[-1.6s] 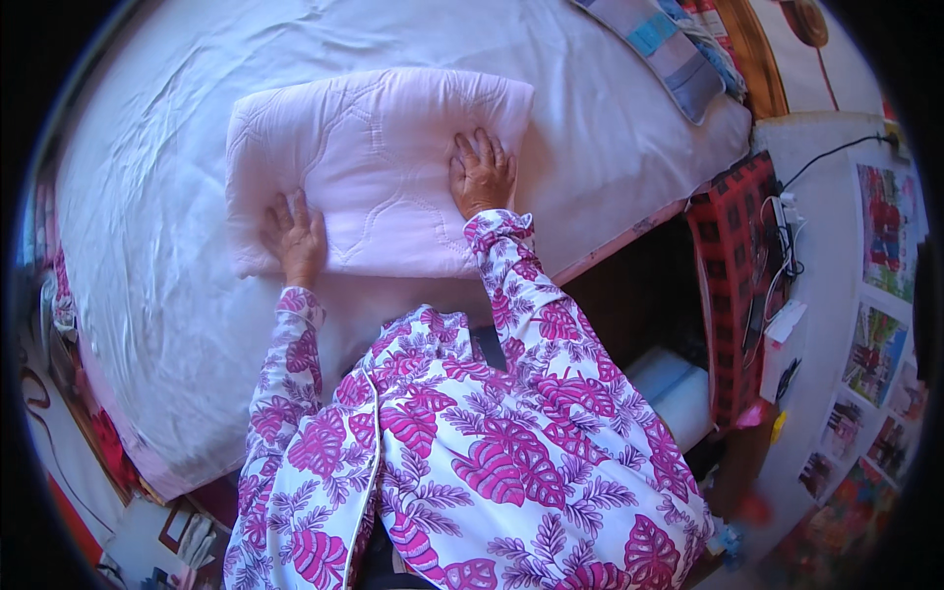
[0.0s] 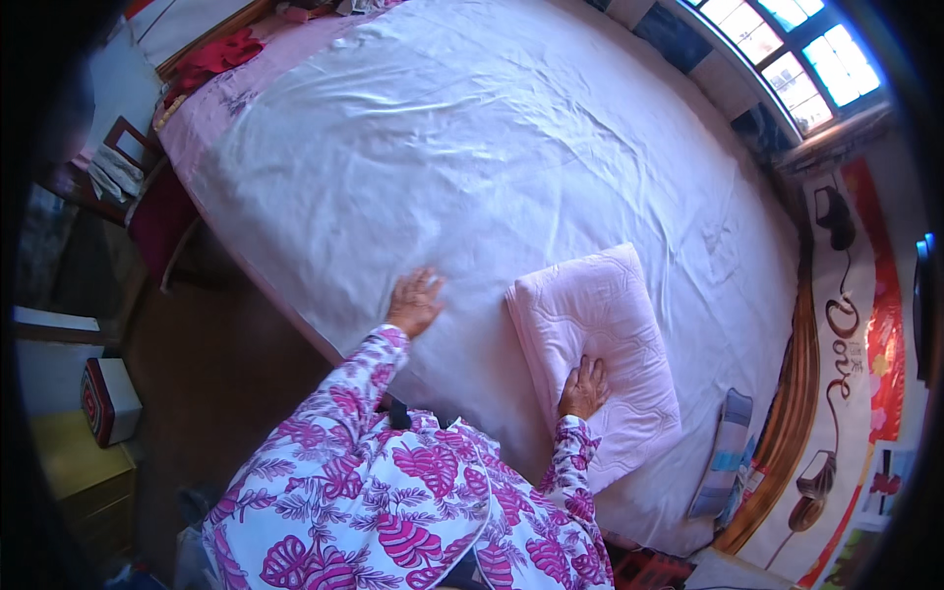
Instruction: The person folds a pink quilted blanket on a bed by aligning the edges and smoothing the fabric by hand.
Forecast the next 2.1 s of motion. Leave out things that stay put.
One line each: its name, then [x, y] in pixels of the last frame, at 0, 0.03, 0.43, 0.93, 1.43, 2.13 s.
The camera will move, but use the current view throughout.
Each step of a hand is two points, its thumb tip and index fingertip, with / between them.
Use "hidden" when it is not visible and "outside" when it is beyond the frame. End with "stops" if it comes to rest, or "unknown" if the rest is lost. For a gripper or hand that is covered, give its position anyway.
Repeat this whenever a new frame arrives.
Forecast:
left hand: [438, 306]/[438, 281] [430, 305]/[430, 280] [412, 306]/[409, 280] [407, 317]/[402, 294] [412, 328]/[408, 304] [286, 355]/[277, 346]
right hand: [575, 371]/[585, 357] [577, 373]/[587, 358] [581, 376]/[591, 362] [584, 367]/[593, 354] [597, 361]/[604, 350] [472, 315]/[485, 299]

